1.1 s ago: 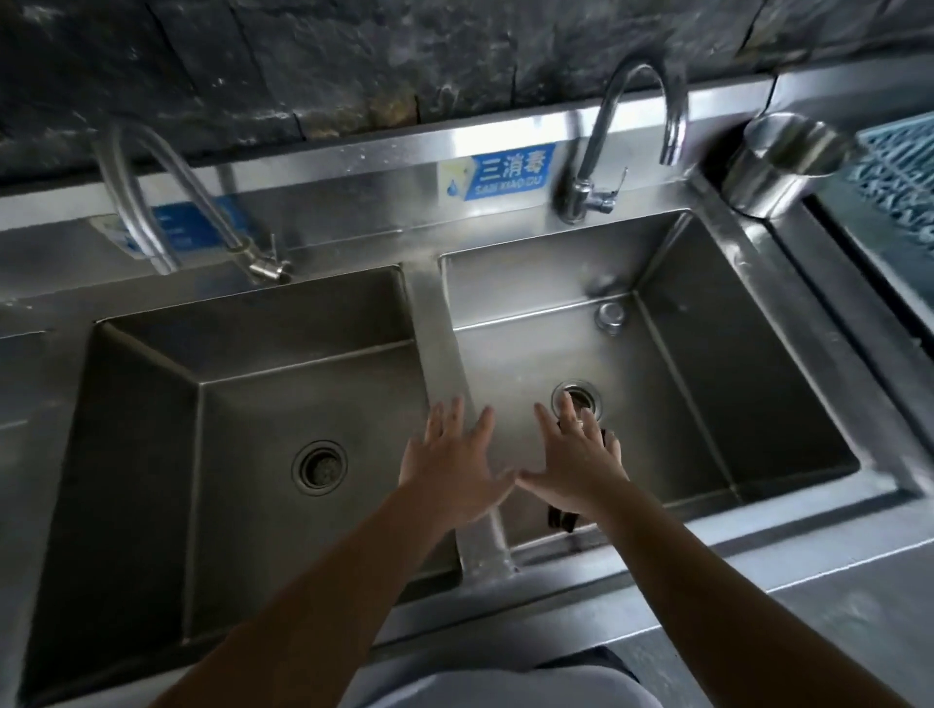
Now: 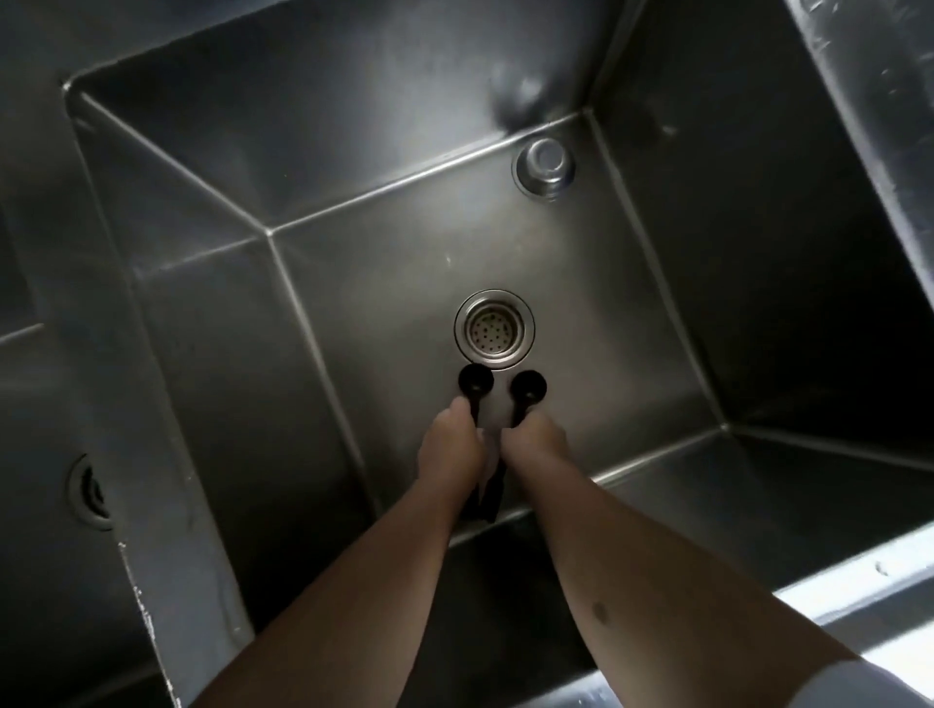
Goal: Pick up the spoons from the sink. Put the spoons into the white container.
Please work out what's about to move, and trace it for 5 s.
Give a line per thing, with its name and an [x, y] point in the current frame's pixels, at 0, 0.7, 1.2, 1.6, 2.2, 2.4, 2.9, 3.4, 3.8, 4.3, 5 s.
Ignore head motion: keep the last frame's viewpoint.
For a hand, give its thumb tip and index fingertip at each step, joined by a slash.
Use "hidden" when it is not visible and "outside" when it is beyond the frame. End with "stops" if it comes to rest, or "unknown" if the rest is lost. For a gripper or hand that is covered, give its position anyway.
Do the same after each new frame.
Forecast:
dark brown long-handled spoon: [474, 431] [382, 473] [286, 599] outside outside outside outside outside outside hidden outside
dark brown long-handled spoon: [511, 435] [497, 486] [445, 626] outside outside outside hidden hidden hidden hidden outside
left hand: [481, 430]/[468, 425] [387, 437]/[399, 439] [288, 563]/[293, 578] [208, 694]/[218, 682] outside outside unknown
right hand: [507, 433]/[514, 430] [494, 440]/[483, 458] [423, 530]/[398, 563] [354, 617]/[341, 651] outside outside unknown

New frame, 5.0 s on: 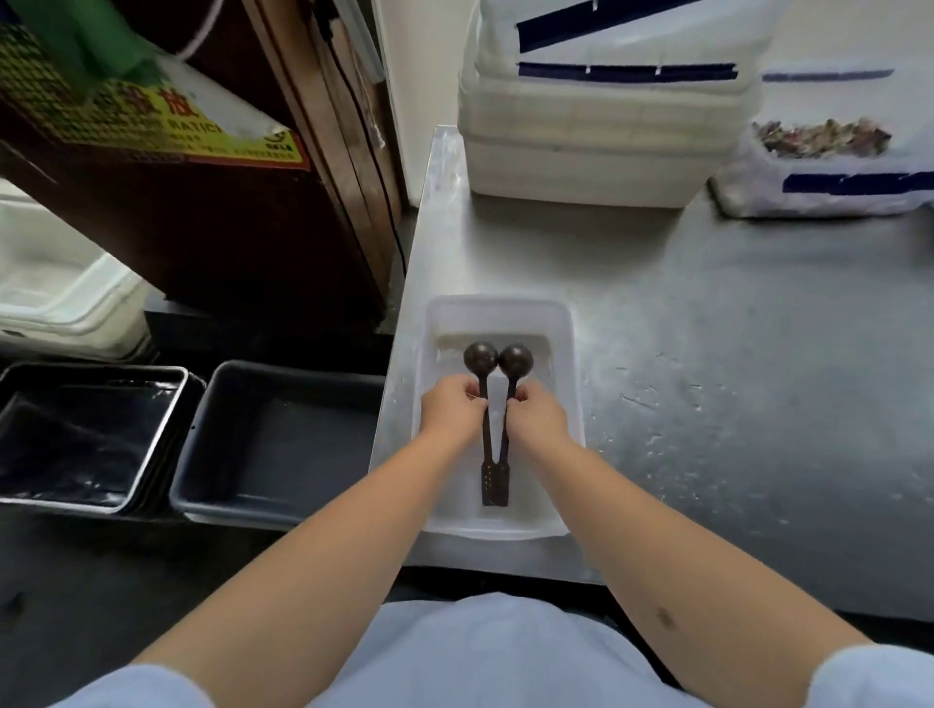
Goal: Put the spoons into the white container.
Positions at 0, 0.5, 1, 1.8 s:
dark brown long-handled spoon: [486, 423] [462, 443] [465, 444] [468, 451]
dark brown long-handled spoon: [508, 423] [507, 442] [515, 444] [510, 452]
left hand: [477, 405]/[484, 409] [467, 442]/[467, 412] [473, 432]/[472, 432] [472, 447]/[482, 426]
right hand: [518, 406]/[508, 409] [514, 442]/[513, 424] [522, 463]/[511, 451] [507, 463]/[506, 457]

